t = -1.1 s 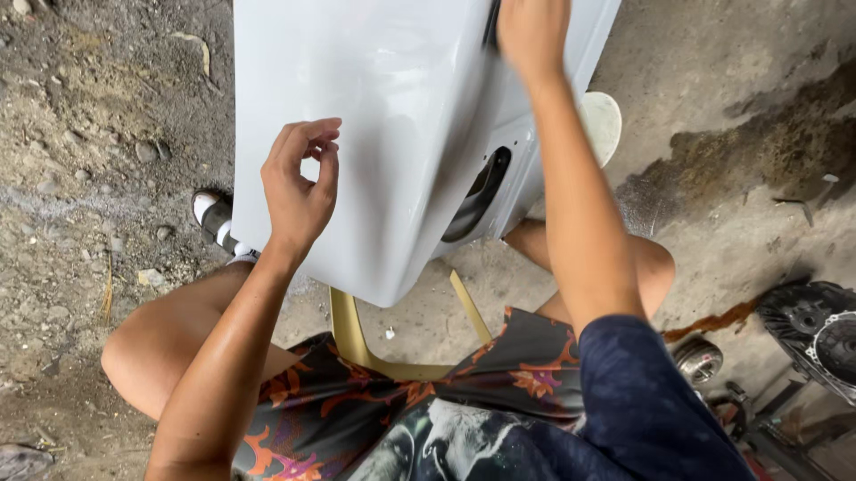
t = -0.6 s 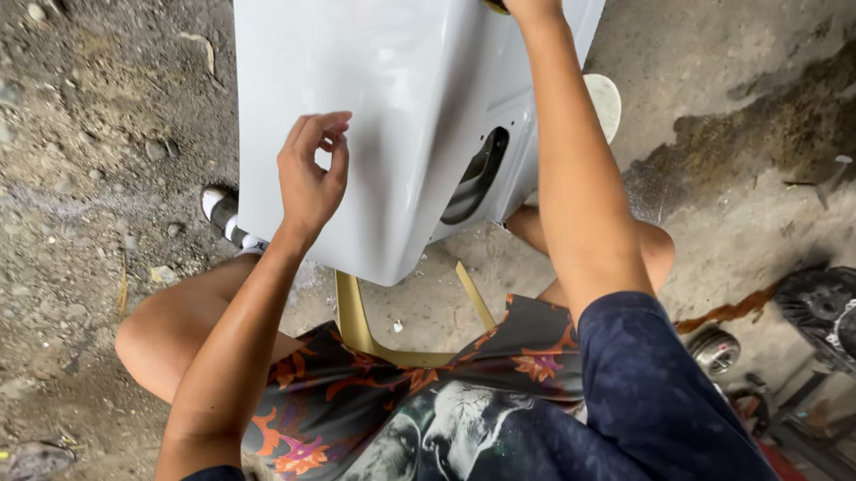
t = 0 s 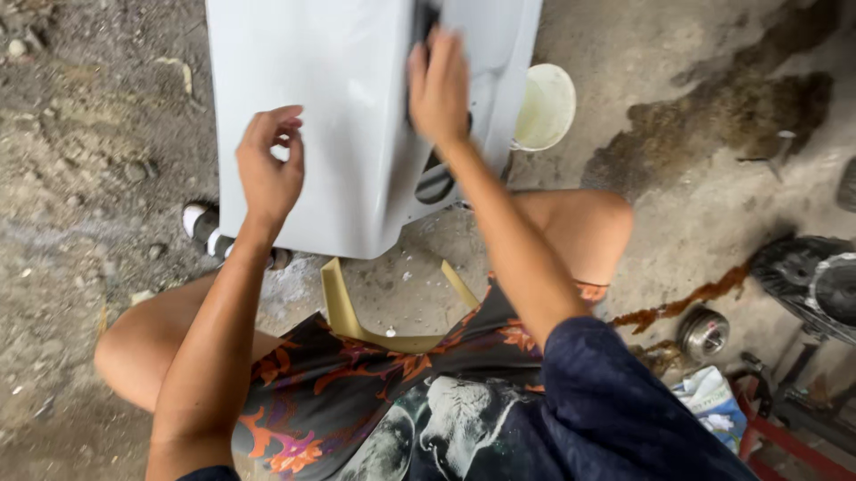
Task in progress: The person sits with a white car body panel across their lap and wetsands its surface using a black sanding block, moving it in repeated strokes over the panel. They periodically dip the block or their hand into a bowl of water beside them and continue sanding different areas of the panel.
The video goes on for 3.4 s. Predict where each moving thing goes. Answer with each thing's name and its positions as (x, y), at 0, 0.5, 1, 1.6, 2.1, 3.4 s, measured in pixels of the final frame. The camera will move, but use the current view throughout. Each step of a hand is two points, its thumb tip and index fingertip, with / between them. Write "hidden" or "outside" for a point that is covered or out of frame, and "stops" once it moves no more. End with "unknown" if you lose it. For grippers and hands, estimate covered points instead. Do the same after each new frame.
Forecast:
black sanding block: (425, 60) (408, 148) (389, 240) (404, 197) (388, 245) (406, 164)
left hand: (294, 130)/(302, 110) (297, 142)/(309, 122) (303, 135)/(313, 119) (332, 141)/(338, 133) unknown
right hand: (415, 45)/(429, 27) (395, 140)/(411, 118) (381, 219)/(397, 192) (393, 215)/(410, 200) (384, 245)/(401, 230) (398, 170)/(416, 148)

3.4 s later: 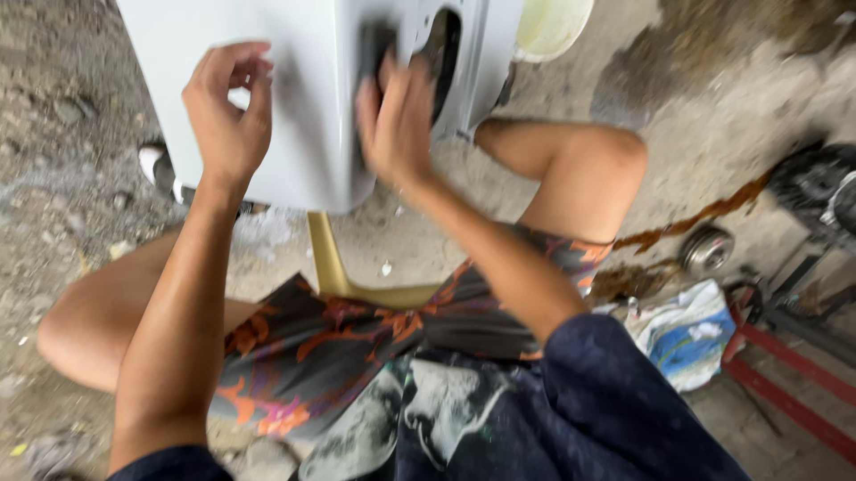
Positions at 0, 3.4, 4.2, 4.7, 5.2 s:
black sanding block: (377, 77) outside (370, 163) (376, 146) (418, 154)
left hand: (251, 69)/(261, 47) (214, 66)/(217, 43) (222, 49)/(232, 27) (371, 131)/(377, 106) (395, 120)/(416, 104)
right hand: (368, 87)/(388, 55) outside (387, 147)/(386, 132) (411, 126)/(382, 110) outside

